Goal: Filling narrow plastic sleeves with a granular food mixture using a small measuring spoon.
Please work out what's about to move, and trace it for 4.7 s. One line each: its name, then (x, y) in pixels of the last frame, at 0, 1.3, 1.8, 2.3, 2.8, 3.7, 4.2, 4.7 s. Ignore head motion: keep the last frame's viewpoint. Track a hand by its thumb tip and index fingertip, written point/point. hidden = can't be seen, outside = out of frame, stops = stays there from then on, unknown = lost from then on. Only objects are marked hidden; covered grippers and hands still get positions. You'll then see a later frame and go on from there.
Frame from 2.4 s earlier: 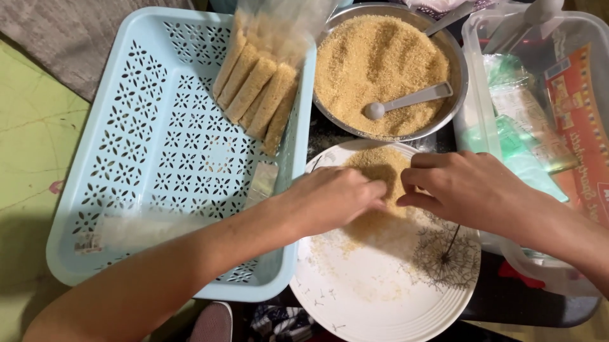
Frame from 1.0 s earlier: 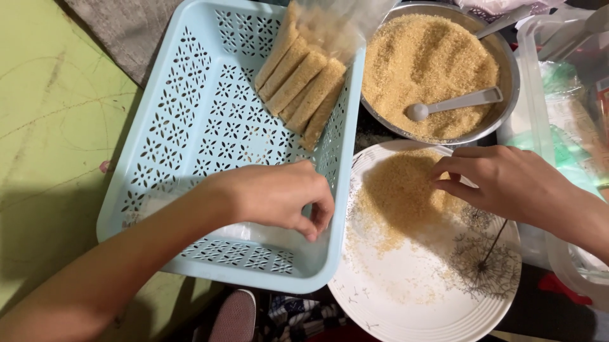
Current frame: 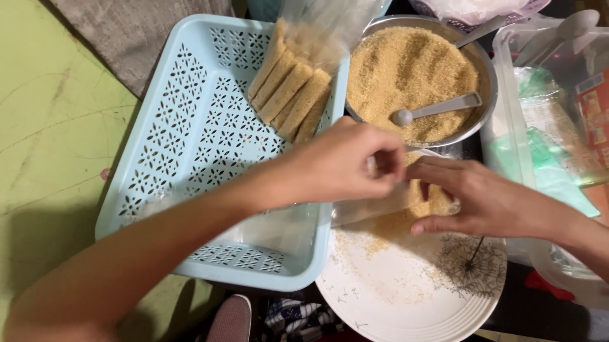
narrow clear plastic sleeve: (371, 204) (426, 173) (423, 169) (412, 166) (421, 164) (416, 175) (417, 187) (418, 189)
narrow clear plastic sleeve: hidden (405, 245) (395, 236) stops
left hand: (392, 187)/(400, 188) (443, 157)/(431, 147) (431, 158)/(428, 152) (437, 163)/(429, 145) (438, 163)/(432, 146) (430, 185)/(429, 163) (430, 189)/(432, 170) (429, 196)/(431, 179)
right hand: (414, 235)/(401, 189) (440, 155)/(435, 109) (430, 161)/(434, 130) (440, 146)/(445, 130) (441, 152)/(450, 131) (435, 155)/(440, 151) (429, 166)/(432, 162) (464, 107)/(457, 100)

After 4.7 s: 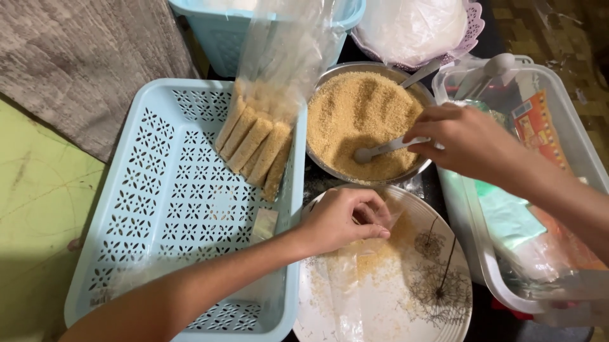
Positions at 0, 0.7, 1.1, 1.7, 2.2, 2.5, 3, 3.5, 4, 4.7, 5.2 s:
small grey measuring spoon: (391, 145) (381, 143) (416, 101) (391, 118) (370, 133) (326, 137) (365, 127) (386, 132) (392, 146) (388, 150) (398, 159)
right hand: (412, 148)/(405, 142) (385, 139)/(388, 135) (422, 105)/(421, 87) (426, 119)/(430, 128) (384, 127)/(383, 131) (343, 130)/(345, 137) (391, 116)/(378, 124) (389, 135)/(386, 133) (392, 155)/(390, 140) (381, 159)/(377, 147) (399, 168)/(396, 155)

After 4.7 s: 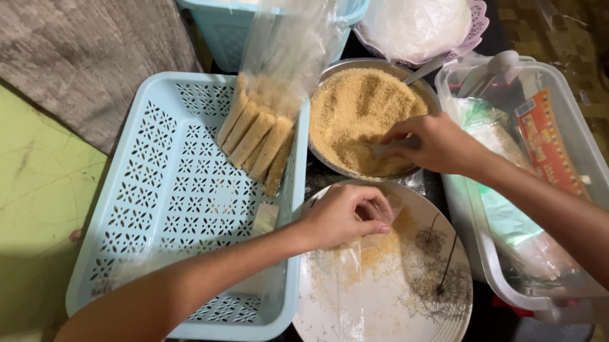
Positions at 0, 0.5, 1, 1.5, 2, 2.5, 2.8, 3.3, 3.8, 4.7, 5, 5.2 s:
small grey measuring spoon: (392, 147) (403, 156) (417, 162) (423, 179) (428, 183) (424, 187) (418, 189) (421, 181) (399, 217) (421, 147) (400, 125) (394, 124)
left hand: (391, 228)/(391, 212) (391, 228)/(393, 213) (392, 230)/(390, 211) (389, 227)/(384, 210) (393, 231)/(386, 215) (391, 231)/(389, 209) (390, 232)/(387, 213) (388, 228)/(384, 214) (391, 236)/(389, 221) (385, 239)/(380, 225) stops
right hand: (386, 156)/(382, 144) (404, 164)/(400, 152) (419, 168)/(408, 154) (427, 190)/(416, 171) (433, 191)/(422, 176) (431, 190)/(424, 180) (429, 192)/(422, 186) (439, 183)/(433, 176) (400, 220)/(392, 212) (430, 155)/(417, 140) (406, 128)/(396, 117) (395, 127)/(398, 123)

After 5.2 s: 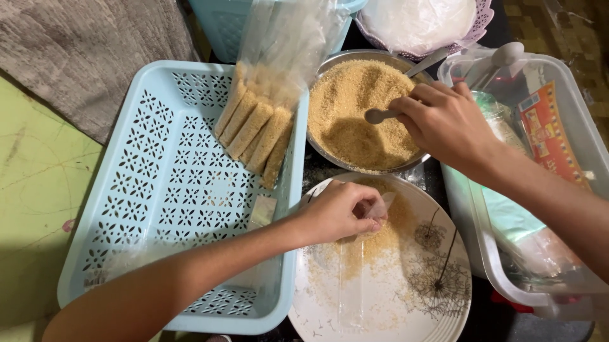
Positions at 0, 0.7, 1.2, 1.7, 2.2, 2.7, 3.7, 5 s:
small grey measuring spoon: (394, 114) (408, 145) (424, 176) (419, 175) (414, 178) (410, 175) (400, 140) (424, 171)
left hand: (379, 230)/(380, 218) (384, 227)/(378, 219) (383, 235)/(380, 219) (384, 238)/(376, 219) (385, 236)/(374, 217) (378, 230)/(382, 209) (386, 225)/(386, 216) (390, 225)/(385, 209)
right hand: (395, 116)/(398, 113) (411, 151)/(396, 138) (433, 179)/(414, 168) (429, 176)/(411, 169) (428, 175)/(411, 170) (425, 174)/(413, 171) (408, 146)/(397, 132) (430, 177)/(412, 163)

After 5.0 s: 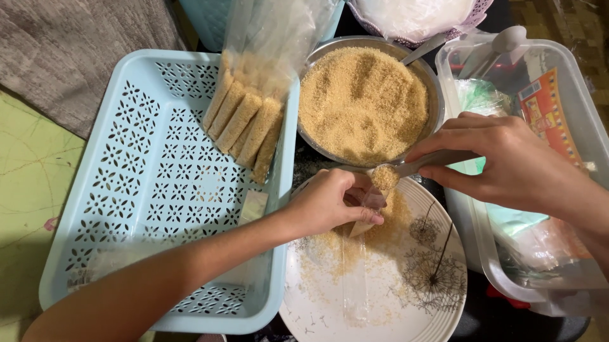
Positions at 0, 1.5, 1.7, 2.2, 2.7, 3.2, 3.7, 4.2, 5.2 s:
small grey measuring spoon: (419, 165) (392, 139) (399, 140) (415, 166) (404, 170) (378, 138) (416, 160) (411, 174) (379, 117)
left hand: (384, 221)/(380, 205) (384, 223)/(382, 199) (383, 221)/(385, 205) (385, 223)/(381, 205) (384, 224)/(380, 200) (386, 223)/(383, 199) (384, 224)/(376, 195) (386, 224)/(383, 205) (374, 225)/(368, 210)
right hand: (425, 171)/(407, 156) (396, 142)/(387, 134) (408, 139)/(392, 137) (420, 170)/(405, 163) (414, 168)/(403, 166) (378, 143)/(368, 134) (419, 164)/(405, 151) (422, 181)/(410, 167) (385, 124)/(377, 110)

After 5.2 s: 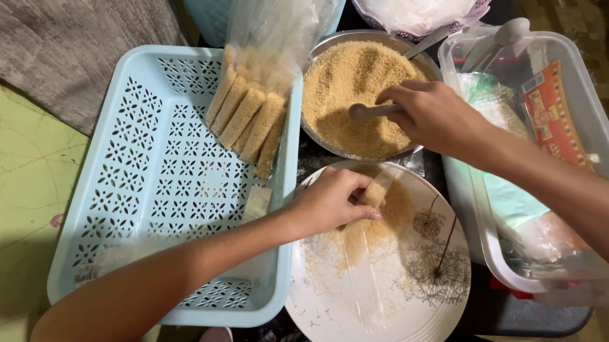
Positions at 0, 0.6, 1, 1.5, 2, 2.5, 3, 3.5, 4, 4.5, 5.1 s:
small grey measuring spoon: (383, 110) (404, 126) (435, 152) (429, 158) (418, 145) (369, 129) (428, 145) (430, 162) (420, 165) (396, 188) (374, 104)
left hand: (379, 219)/(372, 204) (385, 216)/(385, 201) (387, 214)/(388, 195) (390, 214)/(390, 195) (388, 213)/(387, 197) (390, 209)/(387, 188) (391, 215)/(390, 198) (391, 214)/(389, 198) (390, 215)/(376, 206) (389, 211)/(390, 199) (385, 214)/(376, 199)
right hand: (388, 117)/(380, 103) (407, 133)/(395, 124) (439, 159)/(421, 144) (438, 166)/(419, 149) (433, 146)/(422, 140) (370, 134)/(363, 127) (434, 149)/(421, 133) (445, 166)/(430, 149) (440, 167)/(430, 163) (400, 199)/(394, 188) (378, 111)/(376, 100)

